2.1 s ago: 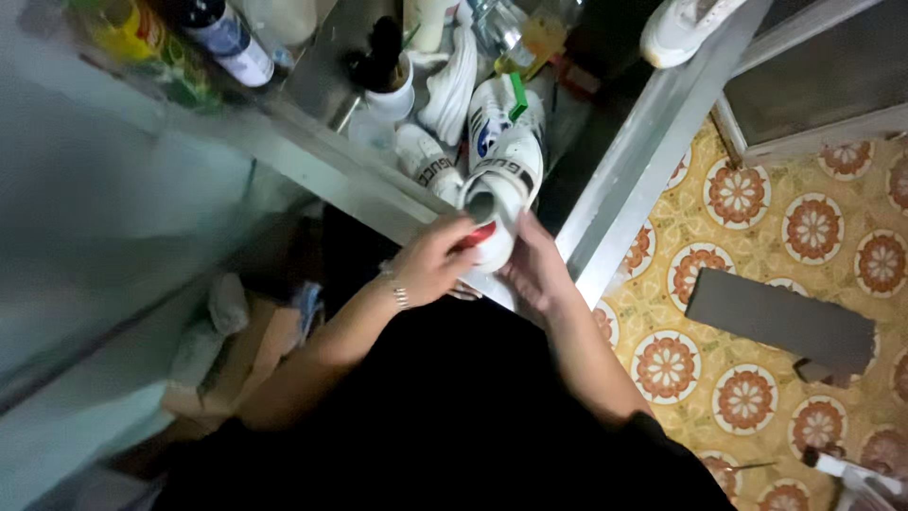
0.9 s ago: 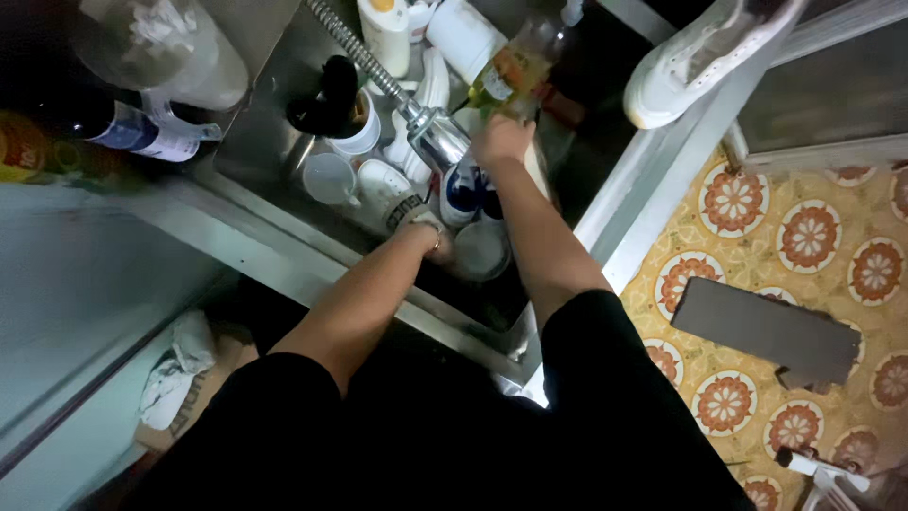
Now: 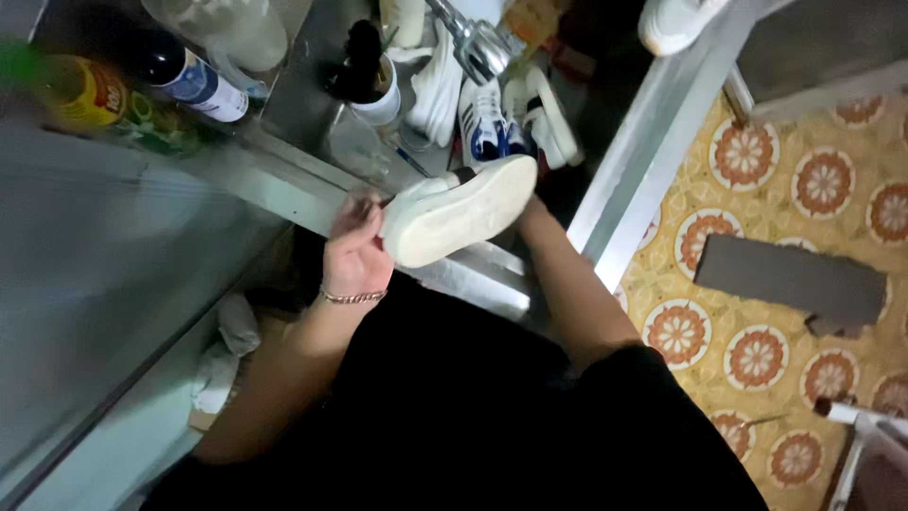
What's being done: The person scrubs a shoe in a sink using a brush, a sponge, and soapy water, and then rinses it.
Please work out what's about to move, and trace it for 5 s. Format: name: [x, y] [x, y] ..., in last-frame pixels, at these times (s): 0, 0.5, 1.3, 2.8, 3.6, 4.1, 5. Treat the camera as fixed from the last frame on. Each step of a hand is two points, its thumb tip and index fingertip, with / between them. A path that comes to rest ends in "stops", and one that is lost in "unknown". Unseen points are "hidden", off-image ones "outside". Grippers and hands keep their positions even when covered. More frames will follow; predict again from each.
white Gucci sneaker with red heel: [457, 210] [463, 251] [527, 225] [533, 221] stops
green scrub brush: [542, 175] [547, 212] [610, 209] [582, 250] [582, 260] [584, 260] [574, 272]
left hand: [387, 215]/[372, 211] [432, 277]/[406, 242] [539, 273]/[488, 190] [588, 270]/[587, 204] [570, 275]/[579, 205] [572, 279]/[580, 202] [545, 257]/[580, 199]
right hand: [499, 214]/[504, 204] [531, 233]/[548, 188] [565, 255]/[615, 161] [556, 262]/[562, 241] [558, 275]/[568, 247] [560, 272]/[568, 246] [560, 284]/[575, 257]

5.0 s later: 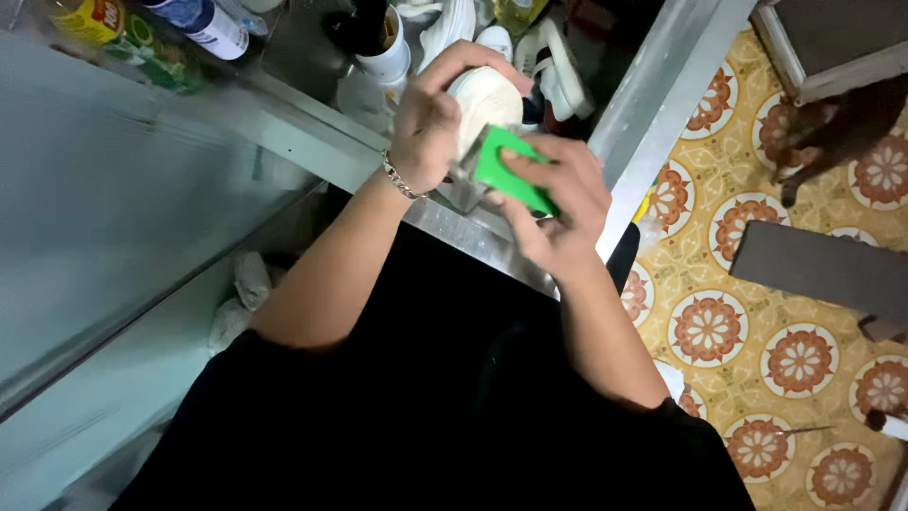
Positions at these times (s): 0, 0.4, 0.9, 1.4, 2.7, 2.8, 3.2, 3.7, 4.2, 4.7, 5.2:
white Gucci sneaker with red heel: [481, 119] [485, 122] [477, 119] [481, 123] [421, 134] [422, 147] [421, 169] [408, 174] [411, 190] [411, 195] [418, 200]
green scrub brush: [515, 170] [513, 166] [522, 156] [504, 163] [480, 169] [497, 156] [503, 157] [474, 168] [515, 170] [465, 197] [525, 175]
left hand: [442, 109]/[512, 80] [449, 106]/[523, 87] [440, 97]/[519, 88] [448, 98]/[523, 94] [403, 97]/[419, 81] [400, 112]/[402, 95] [391, 143]/[394, 130] [386, 164]/[377, 150] [381, 193]/[357, 174] [375, 208]/[345, 190] [382, 215]/[354, 195]
right hand: [500, 183]/[516, 153] [500, 192]/[497, 161] [506, 164]/[515, 134] [490, 184]/[490, 154] [468, 178]/[487, 139] [485, 167]/[491, 141] [493, 153]/[496, 131] [451, 176]/[460, 148] [496, 167]/[501, 158] [449, 203]/[455, 178] [505, 176]/[510, 159]

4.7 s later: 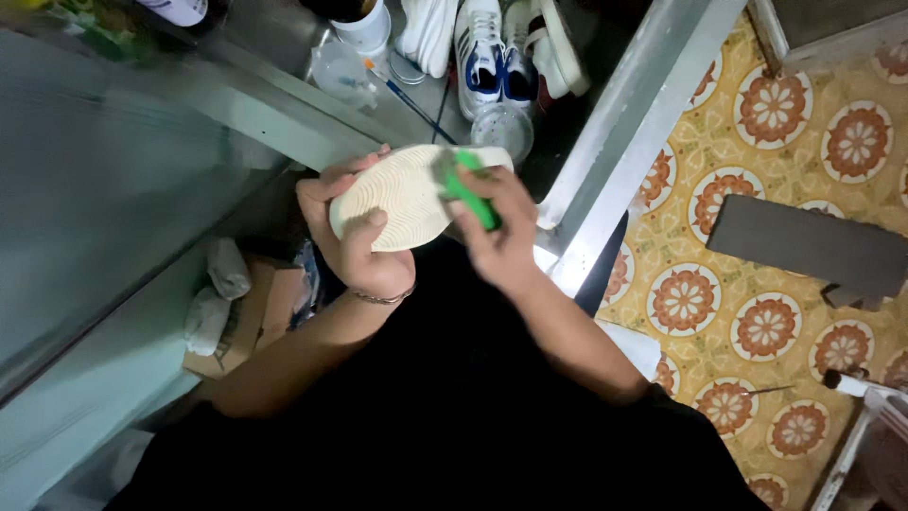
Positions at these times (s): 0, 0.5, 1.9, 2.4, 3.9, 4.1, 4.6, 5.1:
white Gucci sneaker with red heel: [417, 194] [425, 200] [414, 187] [404, 189] [444, 177] [450, 172] [455, 161] [461, 166]
green scrub brush: [470, 192] [530, 166] [442, 200] [492, 168] [451, 227] [482, 196] [493, 169] [506, 166]
left hand: [379, 210]/[344, 190] [386, 217]/[354, 196] [386, 199]/[354, 178] [383, 201]/[358, 174] [324, 174]/[418, 146] [349, 158]/[458, 140] [366, 135]/[476, 137] [374, 135]/[476, 141]
right hand: [452, 198]/[459, 171] [509, 166]/[515, 148] [439, 217]/[441, 188] [470, 204]/[473, 179] [446, 242]/[444, 218] [471, 191]/[477, 167] [497, 178]/[506, 149] [496, 183]/[511, 153]

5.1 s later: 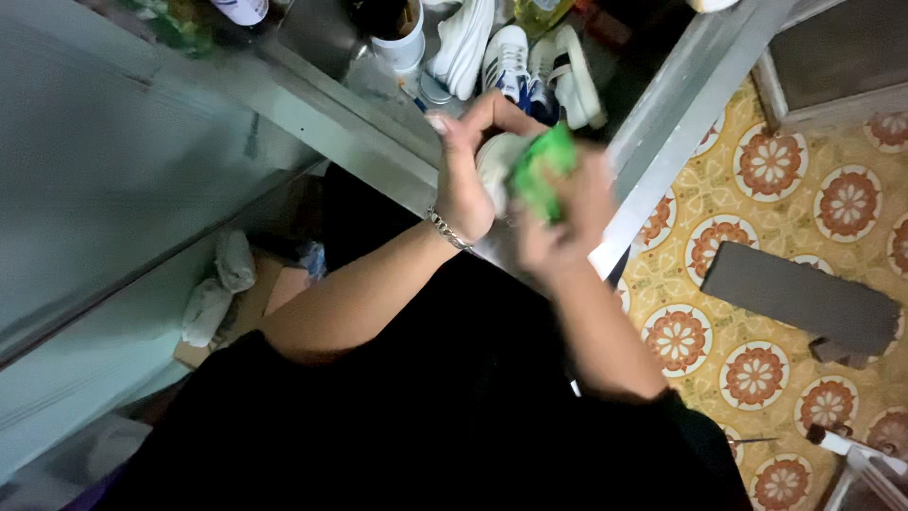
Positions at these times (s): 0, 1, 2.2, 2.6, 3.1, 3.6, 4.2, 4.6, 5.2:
white Gucci sneaker with red heel: [501, 166] [459, 184] [483, 178] [483, 175] [485, 168] [485, 164] [453, 186] stops
green scrub brush: [542, 170] [590, 152] [566, 149] [562, 158] [536, 168] [501, 194] [506, 190] [533, 175] [519, 183]
left hand: [429, 127]/[514, 146] [437, 212]/[423, 188] [451, 220]/[472, 208] [463, 209]/[477, 203] [465, 210]/[479, 193] [473, 203]/[475, 177] [432, 226]/[436, 207] [427, 223]/[431, 204] [423, 231]/[426, 209]
right hand: [531, 185]/[548, 159] [588, 153]/[625, 123] [565, 171]/[554, 129] [533, 183]/[563, 129] [512, 191]/[538, 154] [469, 237]/[489, 189] [491, 206]/[519, 169] [503, 206]/[523, 172] [490, 217]/[512, 176]

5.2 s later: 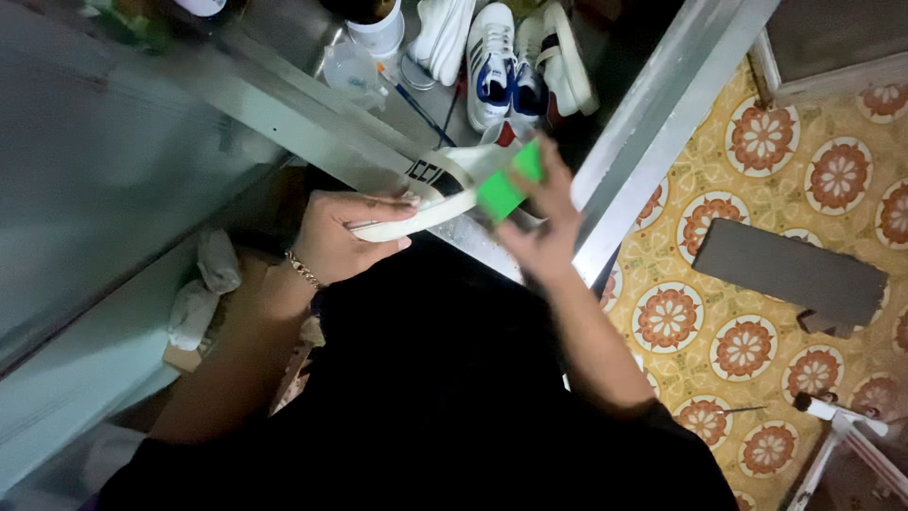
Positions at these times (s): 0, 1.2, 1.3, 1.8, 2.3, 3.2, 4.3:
white Gucci sneaker with red heel: [440, 190] [477, 201] [471, 198] [530, 201] [531, 191] [459, 184] [423, 204]
green scrub brush: [511, 180] [631, 203] [569, 233] [660, 196] [530, 244] [464, 240] [536, 143]
left hand: [411, 237]/[414, 213] [531, 223]/[575, 132] [527, 224]/[582, 131] [558, 222]/[600, 135] [525, 223]/[540, 152] [442, 247]/[419, 208] [388, 270]/[364, 223]
right hand: [481, 216]/[503, 173] [579, 222]/[628, 196] [574, 236]/[622, 220] [607, 214]/[658, 185] [515, 260]/[551, 232] [444, 271]/[461, 227] [509, 176]/[529, 139]

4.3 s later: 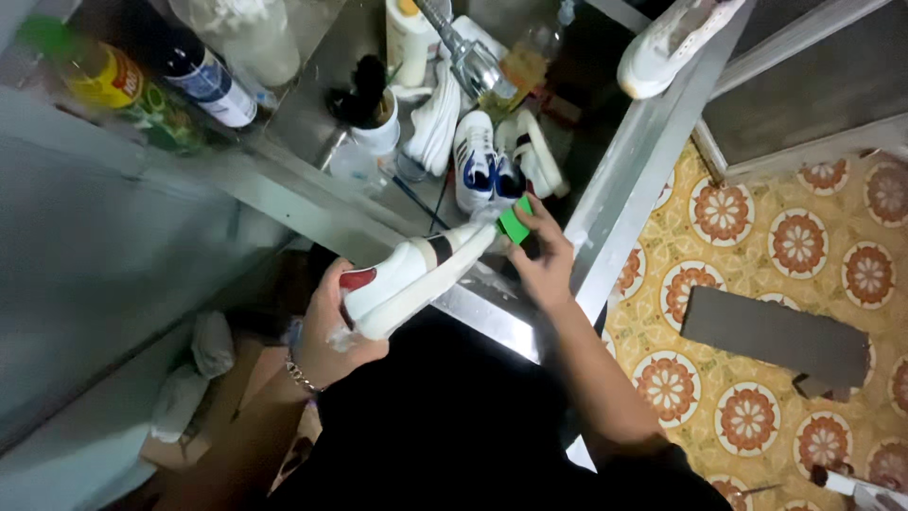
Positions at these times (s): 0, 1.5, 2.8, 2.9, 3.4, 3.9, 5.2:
white Gucci sneaker with red heel: [533, 153] [537, 133] [542, 128] stops
white Gucci sneaker with red heel: [417, 275] [352, 140] [328, 142] [329, 139] [334, 137] [330, 138] [422, 249]
green scrub brush: [515, 220] [471, 109] stops
white striped sneaker with blue lining: [474, 160] [474, 160] [467, 151] [449, 156] [426, 187] stops
left hand: [385, 337]/[364, 294] [373, 199]/[332, 180] [355, 197]/[316, 190] [360, 194]/[314, 191] [355, 196]/[319, 185] [359, 196]/[319, 188] [401, 330]/[367, 298]
right hand: [494, 249]/[509, 217] [534, 165]/[553, 144] [463, 191]/[465, 160] [442, 185]/[446, 151] [483, 174]/[495, 177] [477, 154]/[474, 152] [509, 224]/[513, 213]

